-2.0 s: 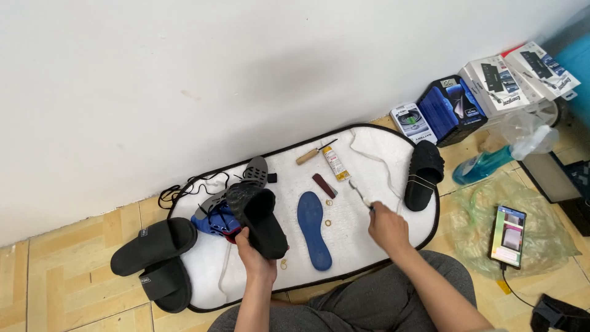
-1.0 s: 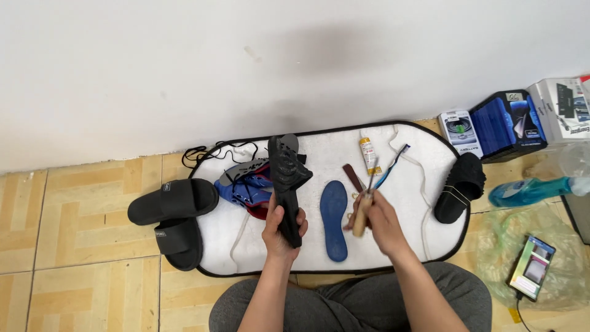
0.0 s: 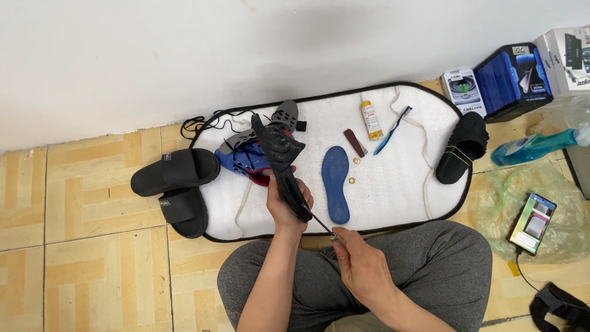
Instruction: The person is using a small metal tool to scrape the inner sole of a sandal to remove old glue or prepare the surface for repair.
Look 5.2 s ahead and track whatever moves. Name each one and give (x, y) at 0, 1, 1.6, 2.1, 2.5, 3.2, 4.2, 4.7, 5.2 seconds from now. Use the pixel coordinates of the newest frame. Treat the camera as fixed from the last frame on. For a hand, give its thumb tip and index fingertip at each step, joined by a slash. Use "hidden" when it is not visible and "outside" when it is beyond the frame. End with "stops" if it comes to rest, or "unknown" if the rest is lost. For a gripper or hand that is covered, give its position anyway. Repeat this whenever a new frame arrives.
black textured slide sandal: (281, 167) (284, 168) (282, 167) (286, 165) (285, 168) (297, 171) (270, 168) stops
wooden-handled metal tool: (334, 236) (335, 234) (333, 235) (334, 229) (337, 234) (339, 230) (318, 227) stops
left hand: (271, 175)/(294, 168) (274, 180)/(295, 179) (270, 179)/(293, 181) (276, 178)/(297, 178) (276, 179)/(294, 173) (287, 182)/(304, 175) (261, 174)/(284, 171) stops
right hand: (339, 247)/(338, 229) (335, 247)/(338, 229) (335, 251)/(336, 234) (333, 244)/(337, 226) (337, 249)/(340, 232) (338, 243)/(341, 228) (334, 256)/(320, 225) (328, 255)/(318, 227) (328, 254)/(318, 222)

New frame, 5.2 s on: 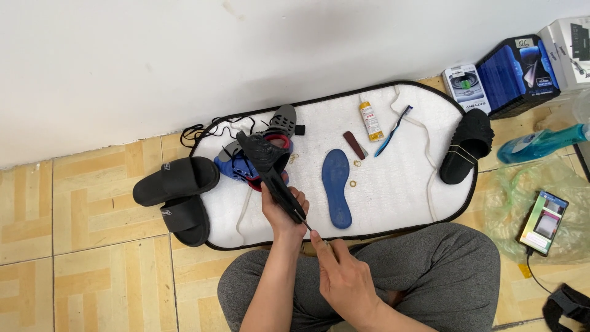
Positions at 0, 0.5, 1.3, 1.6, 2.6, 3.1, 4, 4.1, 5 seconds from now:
black textured slide sandal: (270, 175) (287, 174) (270, 172) (269, 173) (277, 173) (275, 171) (277, 171) stops
wooden-handled metal tool: (312, 231) (311, 216) (312, 233) (311, 233) (311, 225) (313, 226) (314, 222) (317, 226) (312, 221)
left hand: (261, 183)/(284, 175) (276, 187)/(298, 179) (259, 179)/(282, 174) (260, 180)/(283, 173) (265, 184)/(287, 175) (264, 179)/(285, 181) (265, 181)/(286, 182) (267, 181)/(286, 181) (271, 181)/(292, 177)
right hand: (327, 260)/(316, 229) (326, 246)/(317, 215) (328, 264)/(317, 232) (327, 264)/(316, 232) (325, 252)/(316, 224) (327, 257)/(319, 225) (329, 253)/(320, 223) (331, 258)/(322, 226) (326, 249)/(318, 223)

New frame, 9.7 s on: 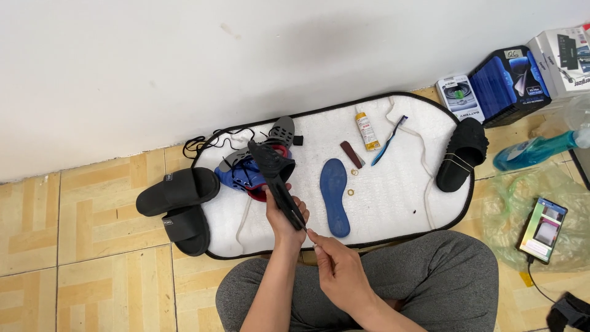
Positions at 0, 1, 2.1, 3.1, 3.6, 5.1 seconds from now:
right hand: (318, 251)/(308, 234) (323, 259)/(313, 240) (321, 257)/(311, 238) (326, 265)/(311, 237) stops

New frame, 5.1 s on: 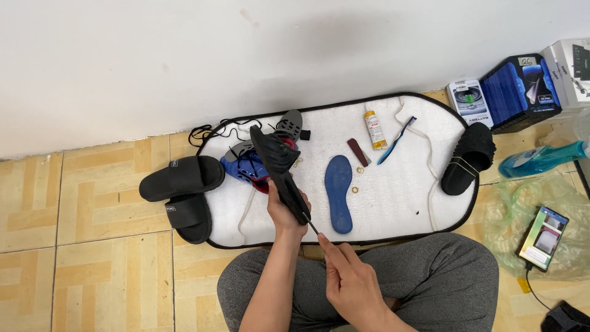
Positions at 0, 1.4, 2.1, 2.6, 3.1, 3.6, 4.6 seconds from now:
wooden-handled metal tool: (318, 234) (319, 229) (315, 218) (318, 234) (317, 231) (325, 242) (323, 243)
left hand: (268, 182)/(290, 173) (272, 182)/(294, 181) (276, 184)/(299, 187) (273, 179)/(296, 177) (278, 181)/(299, 177) (271, 180)/(295, 174) (270, 181)/(292, 175)
right hand: (332, 264)/(322, 234) (333, 259)/(324, 229) (329, 250)/(320, 222) (332, 263)/(322, 235) (322, 242)/(313, 224) (332, 256)/(322, 237) (329, 252)/(317, 236)

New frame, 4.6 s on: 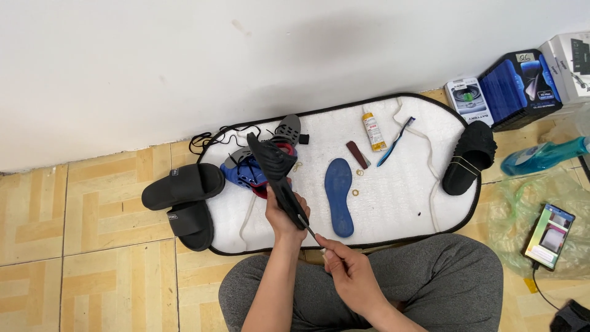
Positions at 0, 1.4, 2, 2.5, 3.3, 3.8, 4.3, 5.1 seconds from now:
black textured slide sandal: (277, 178) (288, 179) (282, 180) (284, 179) (280, 179) (291, 173) (278, 178) (276, 181)
wooden-handled metal tool: (321, 246) (324, 243) (316, 236) (315, 231) (313, 229) (355, 225) (403, 182) (380, 195)
left hand: (267, 186)/(289, 179) (278, 187)/(301, 181) (271, 187)/(292, 179) (274, 189)/(297, 181) (270, 191)/(291, 182) (280, 186)/(294, 183) (264, 183)/(285, 190) (267, 188)/(288, 187)
right hand: (327, 255)/(316, 239) (328, 247)/(319, 243) (322, 241)/(313, 238) (314, 234)/(309, 230) (313, 233)/(308, 229) (336, 237)/(335, 224) (388, 191)/(392, 188) (402, 205)/(404, 201)

